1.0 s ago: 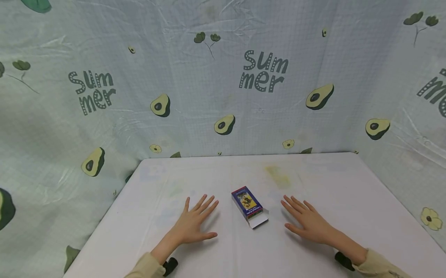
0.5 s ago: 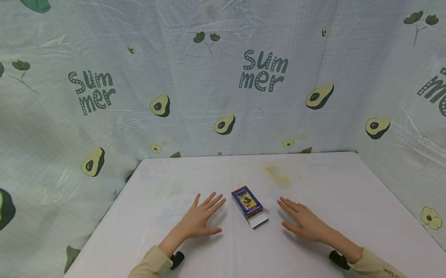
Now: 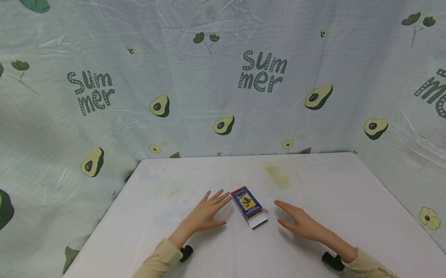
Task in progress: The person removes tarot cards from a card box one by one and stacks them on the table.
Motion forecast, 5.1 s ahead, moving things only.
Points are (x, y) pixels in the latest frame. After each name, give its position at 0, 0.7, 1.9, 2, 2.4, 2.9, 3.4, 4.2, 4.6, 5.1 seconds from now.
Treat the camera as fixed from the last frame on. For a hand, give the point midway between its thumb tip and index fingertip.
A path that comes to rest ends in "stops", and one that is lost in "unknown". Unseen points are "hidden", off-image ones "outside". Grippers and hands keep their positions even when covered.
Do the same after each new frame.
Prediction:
purple tarot card box: (247, 202) (247, 202) (250, 205) (250, 205) (247, 208) (245, 210) stops
left hand: (226, 209) (233, 206) (247, 207) (247, 207) (247, 211) (247, 214) (248, 216) stops
right hand: (273, 210) (269, 211) (263, 213) (262, 214) (260, 215) (261, 215) (259, 214) (257, 213) stops

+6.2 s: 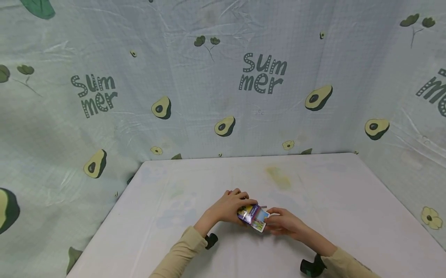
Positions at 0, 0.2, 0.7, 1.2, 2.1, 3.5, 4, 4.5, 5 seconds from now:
yellow and pale blue tarot card: (259, 219) (259, 219) (261, 221) (264, 222) (274, 226) (301, 216) (307, 211) (303, 203) (302, 201)
right hand: (261, 217) (262, 216) (266, 215) (273, 219) (287, 223) (313, 222) (317, 219) (310, 210) (310, 206)

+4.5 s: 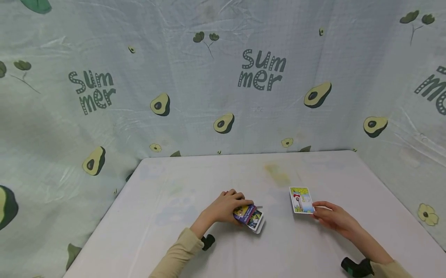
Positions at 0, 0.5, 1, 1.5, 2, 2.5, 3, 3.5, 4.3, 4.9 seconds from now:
right hand: (309, 207) (308, 202) (308, 204) (311, 208) (311, 208) (302, 207) (293, 208) (279, 212) (266, 213) (262, 214)

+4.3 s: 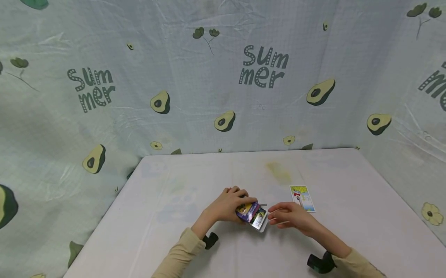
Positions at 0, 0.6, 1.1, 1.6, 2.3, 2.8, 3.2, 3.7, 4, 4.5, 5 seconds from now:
dark blue illustrated tarot card: (258, 218) (258, 217) (257, 219) (258, 219) (258, 220) (260, 221) (262, 221) (263, 222) (263, 222) (265, 223) (268, 223)
right hand: (267, 212) (263, 213) (261, 215) (259, 216) (261, 216) (264, 216) (267, 216) (271, 217) (272, 218) (275, 219) (280, 218)

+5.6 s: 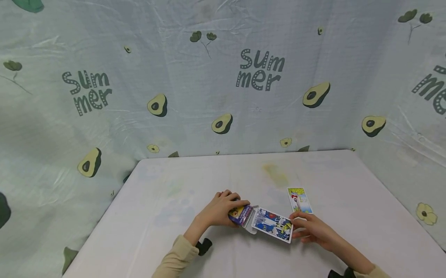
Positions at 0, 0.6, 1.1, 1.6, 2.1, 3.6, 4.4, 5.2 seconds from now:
dark blue illustrated tarot card: (273, 225) (280, 220) (285, 212) (289, 207) (291, 202) (301, 197) stops
right hand: (285, 219) (293, 218) (299, 215) (299, 214) (301, 210) (306, 204) (308, 206) (311, 210)

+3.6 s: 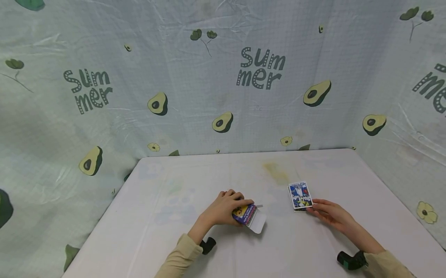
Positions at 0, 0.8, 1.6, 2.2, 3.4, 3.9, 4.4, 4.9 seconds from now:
right hand: (306, 202) (309, 204) (311, 209) (306, 209) (283, 213) (275, 216) (265, 220) (259, 218)

